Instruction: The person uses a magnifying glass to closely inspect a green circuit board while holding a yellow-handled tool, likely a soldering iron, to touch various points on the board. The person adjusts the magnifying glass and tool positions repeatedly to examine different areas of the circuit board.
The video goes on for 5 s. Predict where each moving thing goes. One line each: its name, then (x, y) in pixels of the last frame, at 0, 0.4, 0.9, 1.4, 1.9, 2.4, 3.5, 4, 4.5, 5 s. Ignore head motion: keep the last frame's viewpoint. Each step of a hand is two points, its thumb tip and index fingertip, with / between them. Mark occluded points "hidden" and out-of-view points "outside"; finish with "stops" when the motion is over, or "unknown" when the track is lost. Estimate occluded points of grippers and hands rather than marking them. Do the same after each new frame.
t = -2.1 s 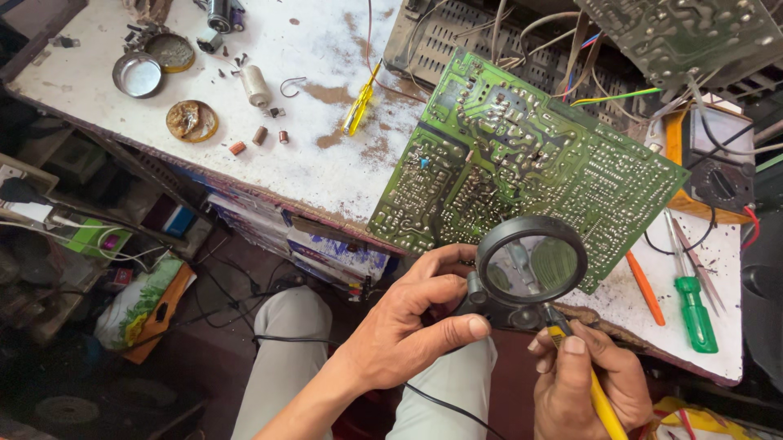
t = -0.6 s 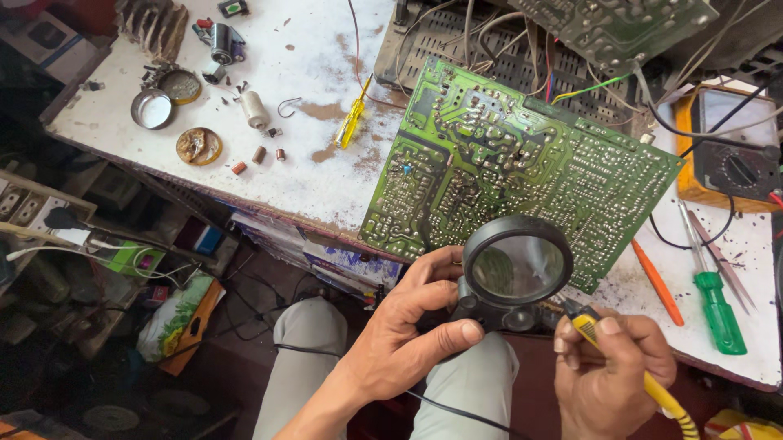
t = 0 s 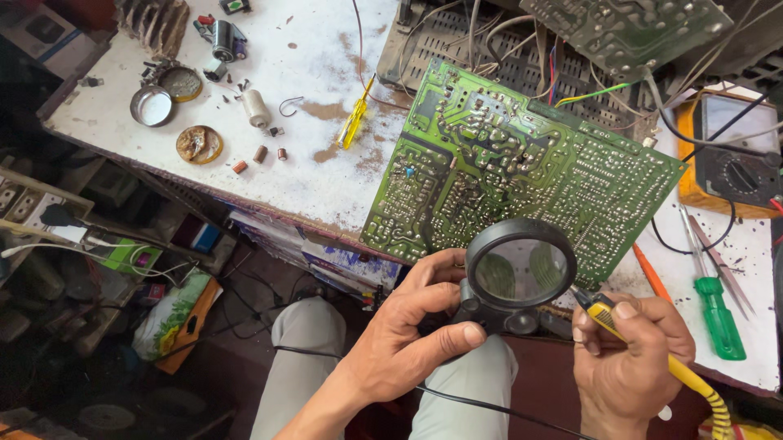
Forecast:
yellow-handled soldering iron: (617, 328) (615, 324) (616, 325) (612, 324) (613, 325) (609, 325) (593, 344) stops
left hand: (478, 339)/(483, 307) (478, 338)/(480, 312) (477, 339)/(479, 309) (476, 338)/(476, 313) (476, 337)/(479, 311) (474, 338)/(476, 311) (473, 338)/(467, 317) (473, 338)/(475, 311) stops
right hand: (630, 313)/(614, 319) (629, 305)/(607, 310) (630, 309)/(610, 313) (625, 310)/(609, 315) (628, 314)/(612, 321) (622, 313)/(609, 319) (601, 332)/(594, 341) (602, 329)/(595, 335) (608, 330)/(602, 339) (607, 330)/(600, 340)

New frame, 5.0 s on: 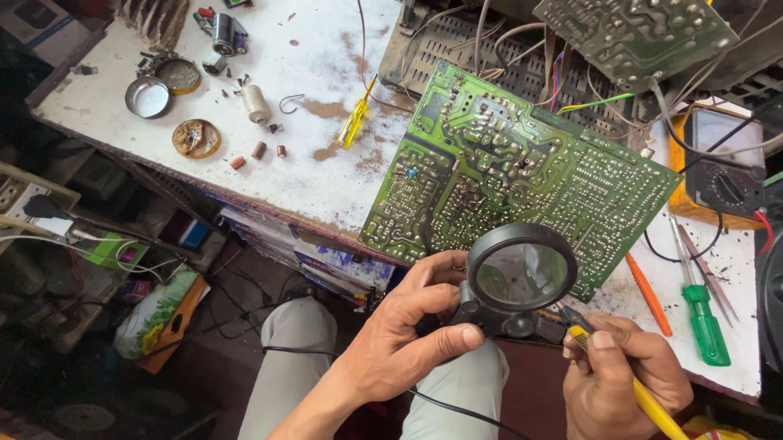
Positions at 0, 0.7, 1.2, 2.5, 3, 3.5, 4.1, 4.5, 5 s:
yellow-handled soldering iron: (593, 350) (588, 344) (584, 349) (589, 348) (587, 353) (595, 353) (631, 384) (645, 415) (660, 425)
left hand: (477, 342)/(477, 315) (475, 341)/(464, 323) (473, 342)/(467, 321) (472, 341)/(459, 321) (473, 342)/(459, 324) (472, 340)/(459, 324) (472, 341)/(467, 319) stops
right hand: (604, 338)/(598, 348) (591, 332)/(589, 332) (573, 342)/(580, 333) (587, 340)/(590, 338) (580, 343)/(584, 337) (597, 343)/(599, 343) (658, 387)/(630, 390) (674, 417)/(639, 420) (692, 429)/(655, 426)

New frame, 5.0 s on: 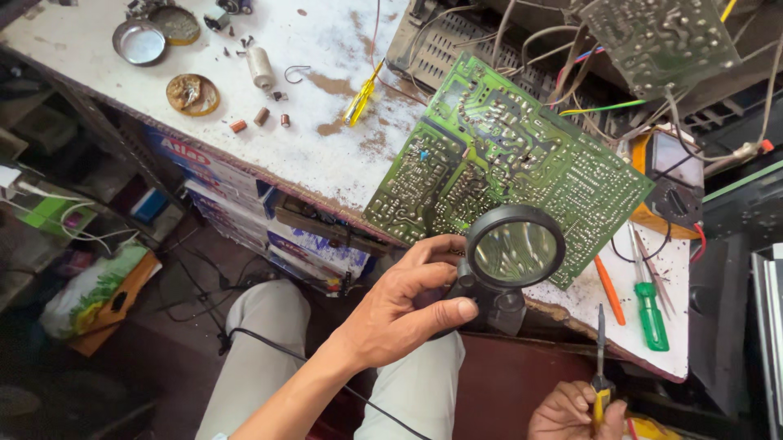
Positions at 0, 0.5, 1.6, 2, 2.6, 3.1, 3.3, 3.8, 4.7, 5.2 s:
black magnifying glass: (507, 266) (501, 261) (506, 232) (468, 220) (536, 271) (537, 281) stops
yellow-handled soldering iron: (602, 401) (595, 382) (278, 138) (628, 302) (614, 340) (606, 332) (606, 330) (611, 329) (617, 331) (611, 329)
left hand: (470, 315)/(473, 291) (461, 311)/(463, 292) (487, 286)/(476, 268) (456, 277)/(459, 254) (512, 327)/(512, 299) (507, 336)/(501, 310) (506, 337)/(502, 311) (505, 334)/(499, 312) stops
right hand: (627, 404)/(598, 402) (625, 393)/(604, 387) (241, 125)/(253, 129) (656, 302)/(640, 316) (634, 342)/(617, 352) (623, 325)/(609, 336) (626, 325)/(612, 336) (629, 325)/(619, 335) (634, 331)/(622, 336) (625, 325)/(614, 332)

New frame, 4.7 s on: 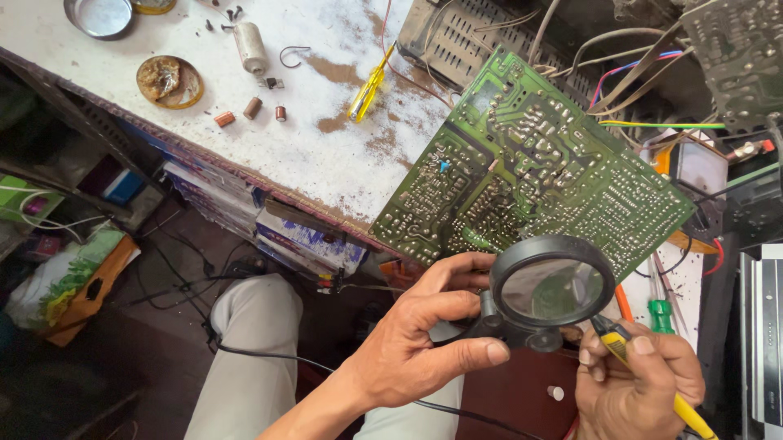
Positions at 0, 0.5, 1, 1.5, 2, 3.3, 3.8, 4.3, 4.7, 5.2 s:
black magnifying glass: (541, 296) (541, 295) (541, 293) (529, 296) (502, 292) (536, 304) (536, 299) stops
yellow-handled soldering iron: (619, 347) (613, 345) (604, 351) (698, 437) (662, 434) (585, 397) (573, 375) (562, 373) (566, 379) (574, 382)
left hand: (499, 362)/(498, 331) (499, 359)/(493, 332) (499, 358)/(494, 329) (490, 357)/(497, 325) (484, 350)/(497, 309) (499, 369)/(505, 329) (502, 364)/(493, 333) stops
right hand: (639, 349)/(624, 353) (629, 342)/(616, 348) (629, 349)/(610, 356) outside (666, 413)/(659, 412) (609, 407)/(597, 409) (588, 368)/(578, 365) (571, 370)/(570, 361) (576, 384)/(581, 376) (594, 384)/(587, 384)

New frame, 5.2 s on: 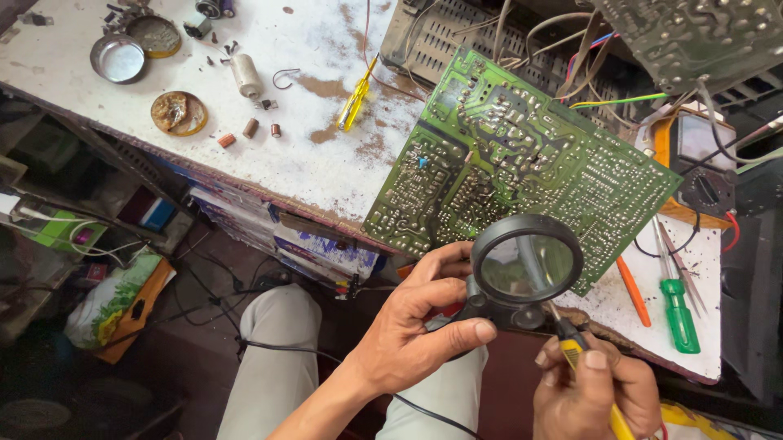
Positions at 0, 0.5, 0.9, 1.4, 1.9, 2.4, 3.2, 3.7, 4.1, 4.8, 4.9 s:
yellow-handled soldering iron: (577, 358) (566, 346) (565, 344) (568, 341) (566, 342) (561, 357) (552, 361) (558, 359) stops
right hand: (596, 358)/(591, 359) (581, 343)/(571, 347) (582, 339)/(567, 346) (584, 334)/(572, 335) (582, 335)/(572, 337) (567, 355)/(569, 342) (543, 348)/(557, 331) (547, 344)/(560, 327) stops

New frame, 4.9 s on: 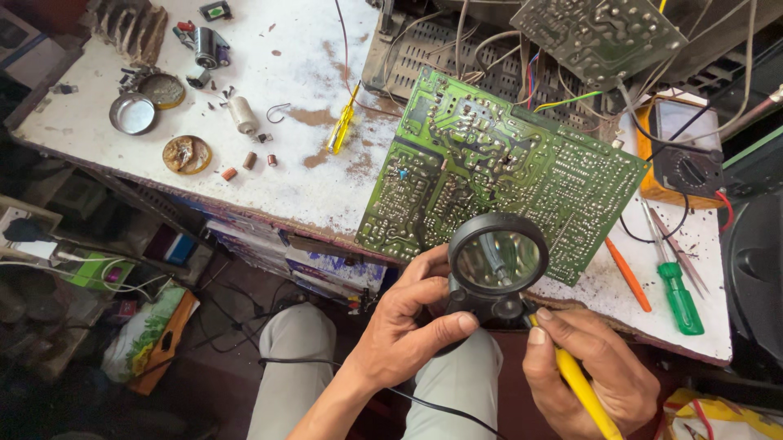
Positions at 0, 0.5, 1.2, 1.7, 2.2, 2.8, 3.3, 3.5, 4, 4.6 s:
yellow-handled soldering iron: (548, 339) (557, 333) (559, 333) (641, 373) (638, 377) (564, 345) (564, 330) (557, 330) (548, 338) (544, 340)
right hand: (537, 328)/(548, 310) (552, 325)/(557, 309) (553, 324)/(557, 309) (667, 376)/(645, 379) (657, 379)/(638, 377) (560, 349)/(564, 325) (560, 329)/(562, 308) (551, 326)/(556, 307) (538, 327)/(546, 307) (533, 326)/(542, 304)

